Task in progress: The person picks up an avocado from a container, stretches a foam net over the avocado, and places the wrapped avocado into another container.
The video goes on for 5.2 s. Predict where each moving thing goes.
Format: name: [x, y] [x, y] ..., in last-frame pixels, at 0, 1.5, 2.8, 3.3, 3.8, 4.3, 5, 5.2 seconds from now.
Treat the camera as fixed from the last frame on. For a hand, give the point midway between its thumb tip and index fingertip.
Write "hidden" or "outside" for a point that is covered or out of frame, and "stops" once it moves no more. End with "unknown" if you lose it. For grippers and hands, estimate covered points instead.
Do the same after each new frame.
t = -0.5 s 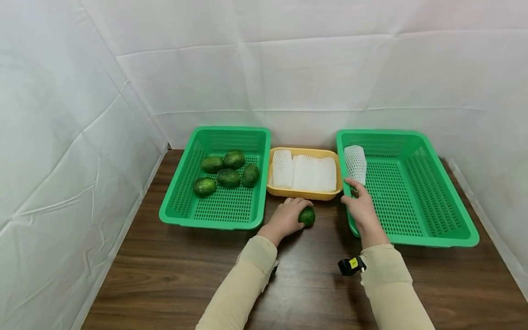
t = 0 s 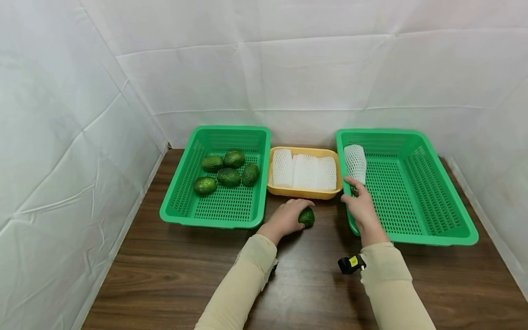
green avocado: [306, 217] [301, 218] [301, 218] [301, 218] [301, 218] [301, 217] [328, 163] [328, 156]
white foam net: [327, 173] [324, 161] [300, 184] [297, 177] [297, 178] [288, 177] [292, 178] [294, 178]
left hand: [311, 213] [276, 190] [291, 181] [277, 173] [291, 179] [281, 175] [290, 183] [293, 185]
right hand: [345, 185] [317, 172] [319, 164] [314, 178] [305, 178] [304, 211] [330, 163] [334, 152]

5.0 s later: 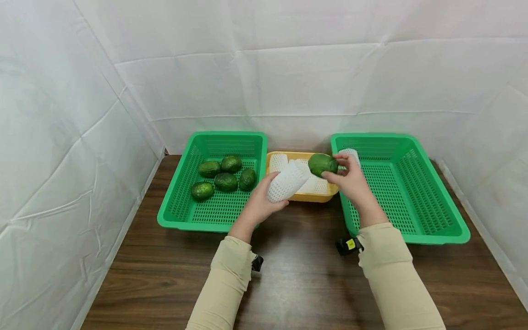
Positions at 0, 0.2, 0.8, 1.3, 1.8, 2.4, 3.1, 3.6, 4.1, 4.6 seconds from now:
green avocado: [323, 165] [323, 158] [317, 170] [305, 173] [299, 176] [296, 183] [298, 196] [291, 196] [306, 183] [381, 150]
white foam net: [288, 181] [291, 181] [296, 185] [296, 187] [294, 194] [295, 203] [295, 204] [291, 201] [306, 184] [381, 150]
left hand: [286, 186] [289, 187] [294, 188] [298, 183] [300, 182] [303, 186] [303, 181] [291, 173] [295, 172] [266, 195]
right hand: [325, 165] [329, 155] [319, 161] [312, 168] [308, 166] [304, 173] [302, 182] [301, 176] [310, 180] [378, 150]

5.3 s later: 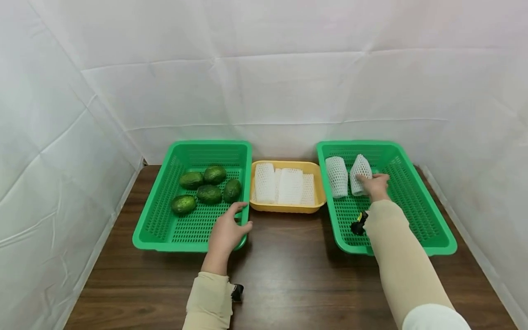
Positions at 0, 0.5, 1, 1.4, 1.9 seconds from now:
right hand: [364, 175] [363, 174] [365, 159] [332, 185] unknown

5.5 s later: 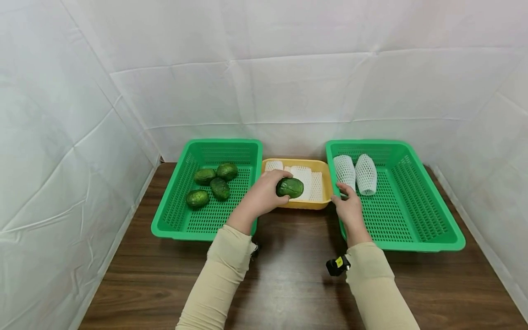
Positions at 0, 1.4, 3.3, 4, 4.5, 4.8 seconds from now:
green avocado: [290, 188] [300, 214] [300, 229] stops
white foam net: [303, 179] [303, 179] [303, 179] [299, 184] [279, 184] [277, 196]
left hand: [293, 186] [301, 208] [302, 211] [268, 202] [270, 192] [276, 200]
right hand: [335, 188] [335, 188] [316, 182] [305, 186] [296, 182] [287, 193]

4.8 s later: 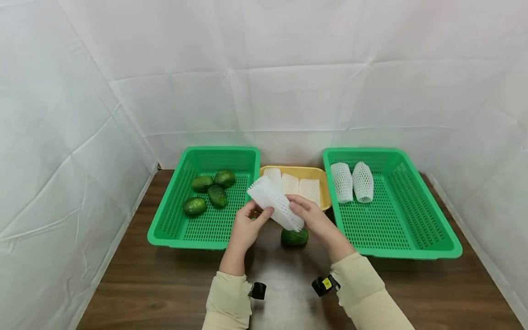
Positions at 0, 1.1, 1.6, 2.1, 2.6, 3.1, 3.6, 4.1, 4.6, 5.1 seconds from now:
green avocado: [295, 237] [293, 235] [290, 237] [298, 215] [308, 186] [300, 192] [295, 195] [289, 213] [290, 220] [286, 210]
white foam net: [275, 203] [265, 192] [269, 195] [278, 198] [282, 205] [290, 204] [287, 211] [286, 225] [288, 226] [285, 213]
left hand: [274, 206] [266, 197] [268, 202] [273, 205] [278, 208] [290, 205] [292, 203] [298, 206] [293, 198] [278, 187]
right hand: [285, 200] [295, 225] [287, 232] unknown

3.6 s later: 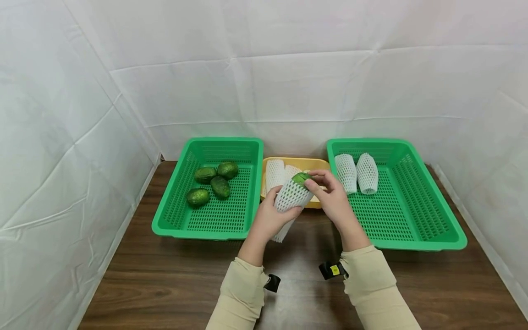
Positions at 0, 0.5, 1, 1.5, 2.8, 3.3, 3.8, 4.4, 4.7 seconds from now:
green avocado: [298, 187] [293, 205] [293, 211] [289, 202] [390, 172] stops
white foam net: [290, 203] [289, 217] [291, 218] [288, 204] [390, 173] stops
left hand: [295, 195] [302, 198] [297, 190] [281, 179] [265, 206] stops
right hand: [308, 176] [302, 185] [299, 193] [296, 191] [388, 174] [385, 176] [353, 162] [336, 186] [336, 186]

